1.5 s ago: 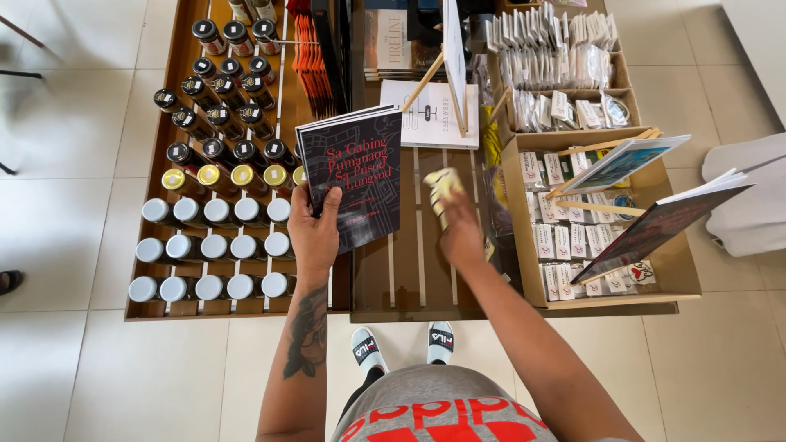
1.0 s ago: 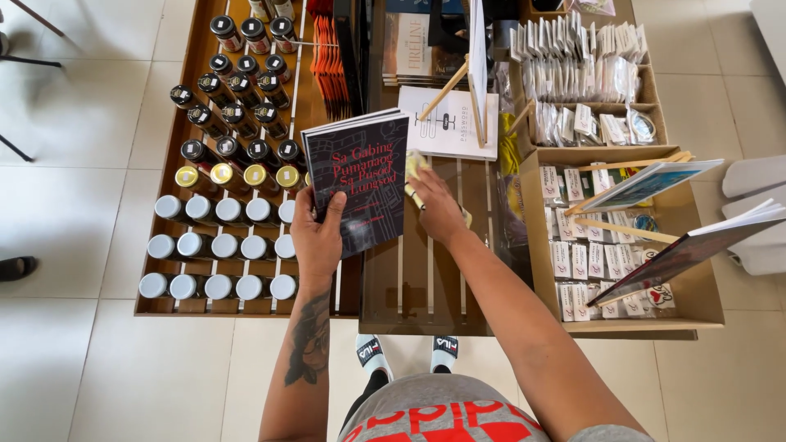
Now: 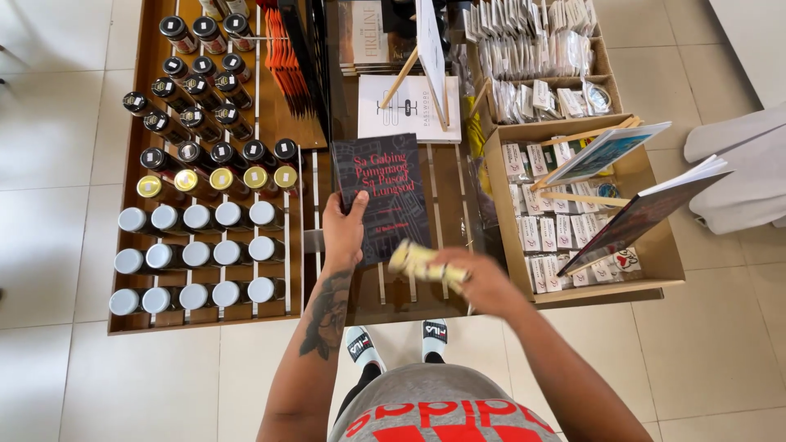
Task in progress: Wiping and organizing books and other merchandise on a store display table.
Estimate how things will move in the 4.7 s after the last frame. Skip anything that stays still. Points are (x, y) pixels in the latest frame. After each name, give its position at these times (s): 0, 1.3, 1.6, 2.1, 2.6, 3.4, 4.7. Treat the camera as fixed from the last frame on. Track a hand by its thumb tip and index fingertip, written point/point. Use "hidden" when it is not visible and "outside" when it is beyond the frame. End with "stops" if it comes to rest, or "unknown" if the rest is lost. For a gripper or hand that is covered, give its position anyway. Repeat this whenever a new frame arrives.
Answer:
yellow patterned cloth: (425, 264) (401, 166) (372, 190) (407, 260) (411, 217) (384, 196) (410, 183)
dark book with red title: (381, 196) (398, 221) (397, 219) (398, 215) (399, 212) (405, 213) (381, 228)
left hand: (362, 193)/(358, 193) (380, 227)/(351, 206) (377, 228)/(352, 205) (380, 226)/(352, 204) (383, 210)/(375, 188) (374, 220)/(367, 196) (334, 206)/(390, 206)
right hand: (446, 280)/(427, 266) (414, 207)/(391, 178) (400, 222)/(371, 194) (441, 291)/(410, 269) (423, 257)/(405, 223) (404, 239)/(381, 200) (412, 234)/(401, 187)

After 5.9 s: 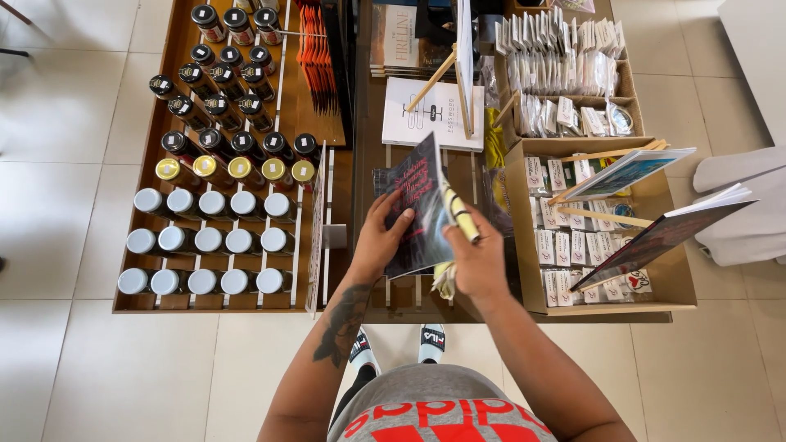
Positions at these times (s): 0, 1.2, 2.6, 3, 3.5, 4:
yellow patterned cloth: (457, 227) (419, 197) (478, 221) (499, 202) (493, 215) (462, 213)
dark book with red title: (415, 206) (408, 219) (425, 215) (456, 208) (445, 212) (416, 234)
dark book with red title: (382, 180) hidden hidden (395, 211) (370, 186) (370, 180)
left hand: (409, 214)/(405, 190) (389, 232)/(372, 205) (385, 220)/(382, 203) (395, 229)/(371, 199) (352, 196)/(340, 175) (338, 187)/(326, 163)
right hand: (442, 230)/(446, 209) (434, 235)/(414, 203) (461, 229)/(474, 204) (482, 219)/(496, 188) (478, 224)/(491, 199) (457, 225)/(466, 204)

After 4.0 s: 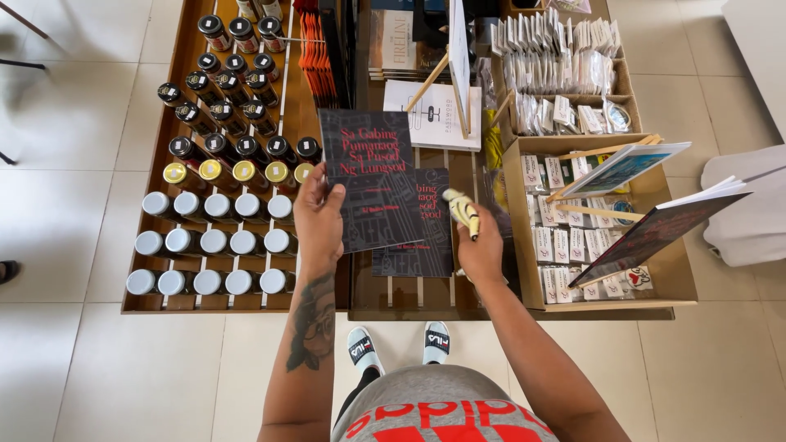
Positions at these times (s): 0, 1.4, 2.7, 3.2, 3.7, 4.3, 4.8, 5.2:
yellow patterned cloth: (463, 212) (460, 244) (464, 240) (467, 229) (472, 299) (482, 284) (454, 243) (450, 232)
dark book with red title: (371, 179) (415, 221) (422, 237) (428, 246) (435, 244) (434, 271) (430, 279) (428, 277)
left hand: (339, 185)/(328, 161) (391, 225)/(367, 205) (394, 231)/(380, 225) (396, 239)/(382, 247) (409, 219)/(399, 194) (399, 277)/(377, 263) (420, 313)/(418, 239) (416, 316)/(415, 245)
right hand: (458, 224)/(468, 203) (460, 231)/(460, 217) (459, 238)/(469, 222) (473, 241)/(474, 216) (469, 286)/(489, 254) (475, 272)/(490, 241) (459, 271)/(453, 243) (457, 271)/(441, 239)

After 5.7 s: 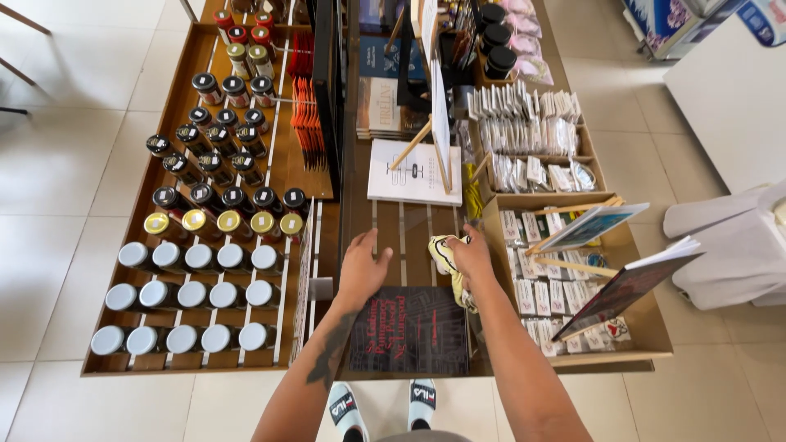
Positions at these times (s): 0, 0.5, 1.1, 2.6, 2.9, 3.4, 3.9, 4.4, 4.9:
yellow patterned cloth: (447, 260) (446, 247) (445, 248) (457, 300) (456, 330) (467, 276) (455, 273) (436, 292) (432, 280)
white Password book: (415, 172) (415, 172) (417, 174) (410, 220) stops
small wooden easel holding a white book: (438, 123) (438, 123) (438, 123) (438, 123) (438, 123) (438, 123) (426, 179) (426, 177) (424, 147)
left hand: (389, 253)/(374, 227) (372, 202)/(363, 187) (373, 204)/(367, 191) (403, 301)/(397, 278) (404, 315)/(401, 289) (402, 212)/(393, 183) (404, 202)/(403, 190) (402, 198)/(401, 188) (405, 170)/(404, 161)
right hand: (448, 238)/(464, 225) (446, 223)/(467, 208) (443, 225)/(467, 208) (454, 282)/(467, 267) (446, 313)/(462, 292) (463, 288)/(464, 265) (457, 274)/(456, 253) (440, 299)/(439, 279) (435, 279)/(435, 264)

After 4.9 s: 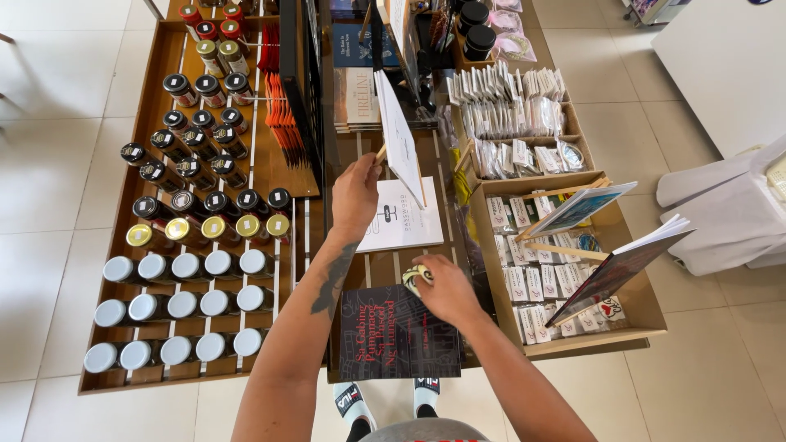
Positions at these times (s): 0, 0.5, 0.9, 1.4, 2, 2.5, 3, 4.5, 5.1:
yellow patterned cloth: (416, 279) (389, 248) (392, 245) (391, 265) (385, 271) (418, 281) (429, 276) (399, 255) (359, 304)
white Password book: (398, 215) (395, 213) (389, 217) (384, 236) (385, 241) (382, 242) (385, 245) (380, 288) (392, 273)
small wooden easel holding a white book: (398, 140) (394, 121) (390, 119) (388, 126) (385, 130) (385, 137) stops
left hand: (377, 167)/(376, 157) (374, 148)/(372, 140) (370, 143)/(370, 136) (369, 150)/(368, 142) (367, 157)/(366, 149) (352, 178)/(339, 159) (340, 247)/(329, 238) (348, 295)/(343, 269) (345, 293)/(343, 269)
right hand: (418, 278)/(418, 261) (385, 237)/(388, 213) (363, 212)/(379, 173) (360, 231)/(379, 192) (367, 243)/(380, 219) (414, 247)/(417, 242) (425, 253)/(439, 245) (410, 285)/(401, 255) (384, 332)/(355, 306)

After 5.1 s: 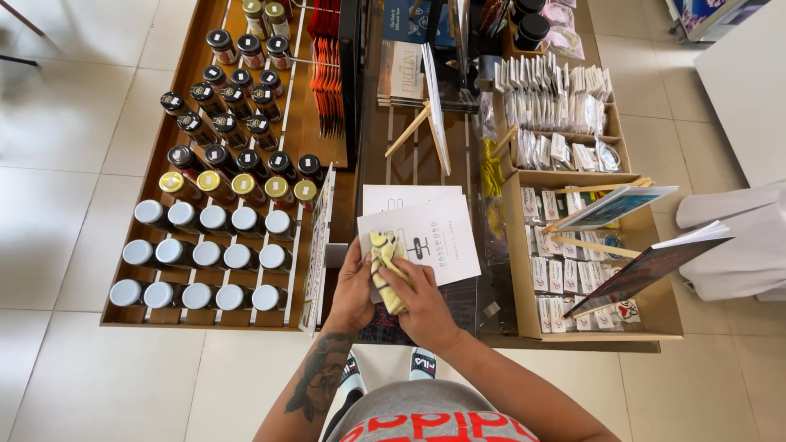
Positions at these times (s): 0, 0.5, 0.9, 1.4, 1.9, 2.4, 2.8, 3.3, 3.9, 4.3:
yellow patterned cloth: (387, 266) (478, 257) (448, 201) (502, 230) (439, 227) (388, 238) (425, 238) (469, 240) (431, 266) (443, 244)
white Password book: (420, 243) (410, 252) (425, 257) (394, 241) (412, 251) (437, 257) (405, 246) (417, 286) (408, 295) (414, 297)
white Password book: (405, 196) (405, 196) (405, 196) (405, 196) (405, 196) (405, 196) (405, 196) (405, 196) (405, 196) (415, 218)
left hand: (372, 256)/(372, 234) (363, 267)/(360, 248) (383, 275)/(376, 249) (349, 262)/(342, 237) (376, 260)/(372, 235) (387, 267)/(386, 241) (370, 255)/(365, 230) (379, 279)/(376, 257) (371, 263)/(356, 238) (376, 237)/(364, 235)
right hand: (406, 298)/(384, 267) (480, 239)/(466, 235) (473, 237)/(446, 236) (506, 227)/(509, 208) (447, 266)/(430, 226) (408, 274)/(387, 232) (438, 273)/(425, 235) (477, 268)/(471, 236) (444, 297)/(430, 263) (446, 256)/(453, 234)

